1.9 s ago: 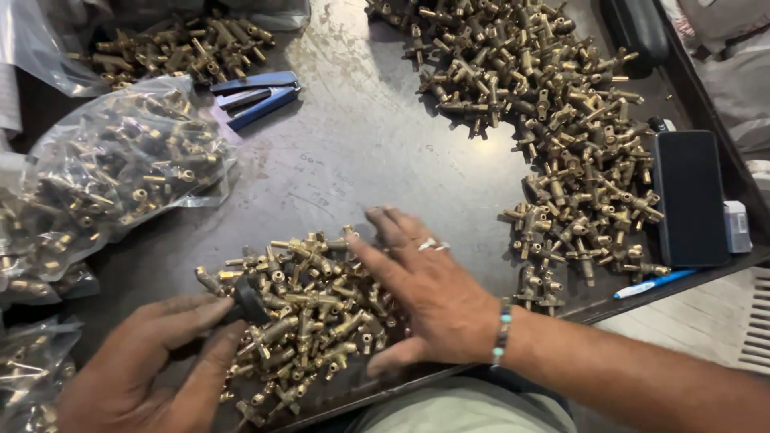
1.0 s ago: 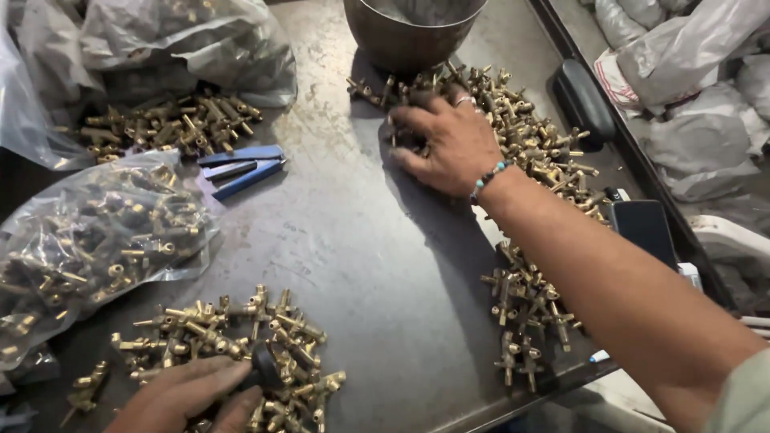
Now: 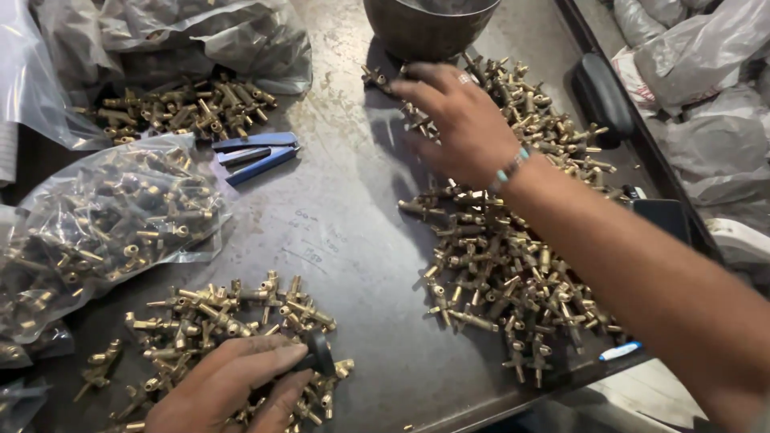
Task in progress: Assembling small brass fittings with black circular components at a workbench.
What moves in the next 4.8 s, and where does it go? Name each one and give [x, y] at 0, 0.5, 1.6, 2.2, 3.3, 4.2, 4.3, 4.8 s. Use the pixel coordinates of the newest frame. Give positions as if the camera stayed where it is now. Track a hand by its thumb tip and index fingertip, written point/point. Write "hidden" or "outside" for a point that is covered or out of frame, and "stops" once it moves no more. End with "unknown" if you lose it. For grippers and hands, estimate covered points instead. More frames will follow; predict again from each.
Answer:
black round knob: [318, 354] [333, 352] [358, 372] [384, 383] outside [205, 417] [193, 410] [358, 393]
brass valve fitting: hidden [389, 190] [404, 330] [421, 362] outside hidden hidden hidden
brass valve fitting: hidden hidden hidden hidden hidden [403, 340] [421, 332] [414, 348]
left hand: [304, 374]/[295, 345] [316, 371]/[306, 343] [340, 402]/[329, 371] [363, 405]/[359, 379] outside/[354, 421] outside/[184, 426] outside/[166, 423] [337, 417]/[327, 388]
right hand: [402, 136]/[394, 88] [408, 209]/[409, 194] [422, 324]/[415, 316] [445, 351]/[437, 352] outside [413, 349]/[414, 331] [424, 355]/[419, 336] [428, 359]/[415, 337]

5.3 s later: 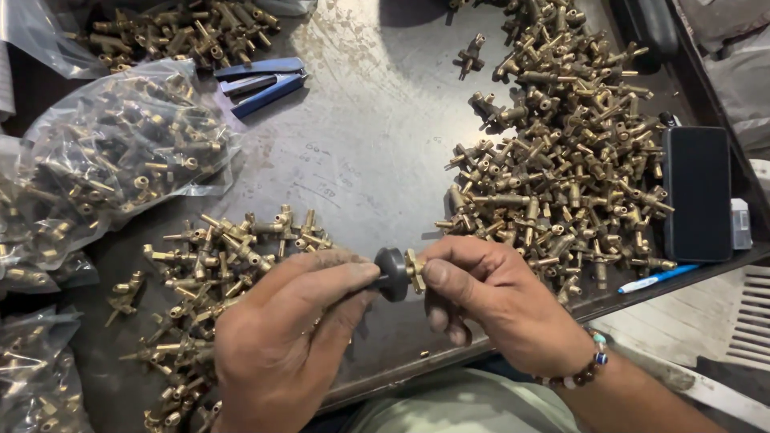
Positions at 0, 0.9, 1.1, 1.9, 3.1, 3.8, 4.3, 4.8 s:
black round knob: [391, 274] [387, 292] [405, 299] [373, 311] [390, 275] [405, 282] [424, 292] [413, 296]
brass valve fitting: [417, 272] [421, 286] [428, 296] [394, 309] hidden hidden hidden hidden
brass valve fitting: hidden hidden hidden hidden [424, 282] [426, 285] [447, 292] [442, 295]
left hand: [368, 295]/[363, 266] [367, 305]/[365, 282] [375, 321]/[380, 300] [349, 335]/[349, 312] [372, 299]/[366, 270] [382, 300]/[382, 273] [402, 312]/[398, 282] [393, 319]/[390, 286]
right hand: [437, 265]/[418, 276] [432, 293]/[414, 286] [439, 286]/[431, 311] [405, 299]/[406, 320] [443, 283]/[416, 266] [439, 287]/[438, 275] [455, 293]/[443, 279] [455, 306]/[451, 283]

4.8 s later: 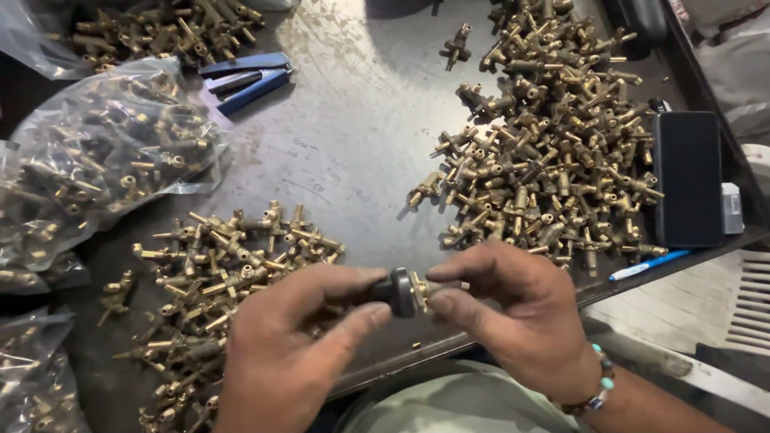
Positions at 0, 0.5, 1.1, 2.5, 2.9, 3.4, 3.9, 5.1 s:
black round knob: [398, 292] [380, 297] [329, 315] [229, 292] [307, 283] [383, 267] [403, 281] [363, 308]
brass valve fitting: [430, 290] [414, 287] [367, 286] hidden hidden hidden hidden hidden
brass valve fitting: [426, 189] [426, 189] [426, 189] [426, 189] [411, 196] [421, 257] [431, 279] [393, 287]
left hand: [379, 317]/[375, 283] [360, 321]/[356, 296] [308, 339]/[307, 322] [205, 322]/[194, 304] [290, 311]/[280, 285] [365, 288]/[355, 260] [373, 302]/[375, 271] [346, 340]/[338, 328]
right hand: [442, 301]/[438, 278] [455, 278]/[418, 267] [406, 280]/[375, 269] [431, 197]/[413, 158] [418, 207]/[411, 175] [437, 269]/[421, 253] [446, 286]/[428, 279] [426, 259]/[392, 278]

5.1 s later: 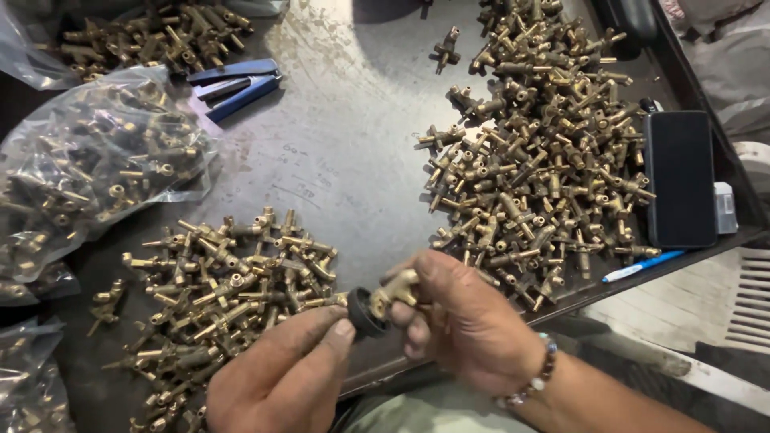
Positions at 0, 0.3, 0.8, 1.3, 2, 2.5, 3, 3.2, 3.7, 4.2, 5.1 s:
black round knob: [365, 313] [227, 310] [202, 298] [377, 273] [406, 279] [401, 277] [405, 277] [411, 282] [383, 298] [312, 297] [333, 307]
brass valve fitting: [395, 292] [270, 285] hidden hidden hidden hidden hidden hidden hidden hidden hidden
brass valve fitting: hidden hidden [422, 184] [424, 258] [429, 263] [426, 264] [427, 270] [434, 276] [416, 294] [340, 267] [363, 296]
left hand: [348, 345]/[340, 333] [220, 337]/[198, 318] [185, 326]/[164, 306] [355, 302]/[350, 274] [388, 299]/[384, 273] [380, 301]/[382, 277] [377, 299]/[389, 275] [380, 297]/[383, 277] [353, 291]/[366, 285] [296, 351]/[296, 320] [315, 331]/[302, 310]
right hand: [427, 264]/[394, 283] [358, 266]/[331, 243] [447, 191]/[444, 178] [443, 250]/[432, 243] [453, 237]/[430, 255] [453, 238]/[430, 256] [447, 255]/[431, 282] [444, 275]/[422, 274] [461, 283]/[420, 275] [395, 244]/[347, 251] [374, 314]/[361, 306]

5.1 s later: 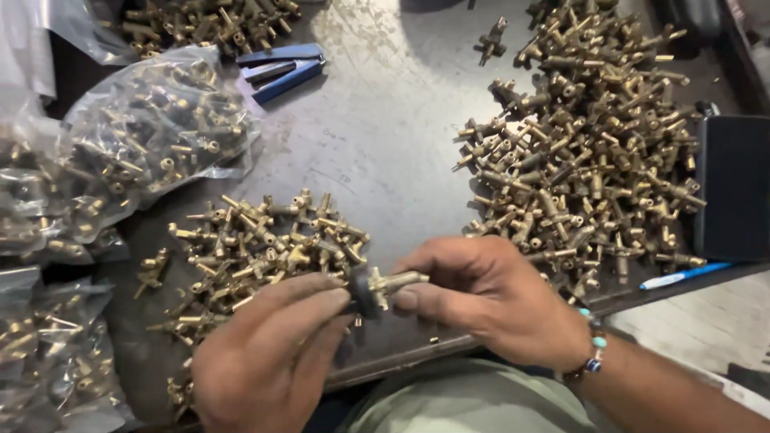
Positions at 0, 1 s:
black round knob: [363, 292] [370, 320]
brass valve fitting: [391, 284] [400, 320]
left hand: [344, 315]/[333, 292] [343, 325]/[351, 311]
right hand: [402, 302]/[388, 294] [423, 328]/[406, 303]

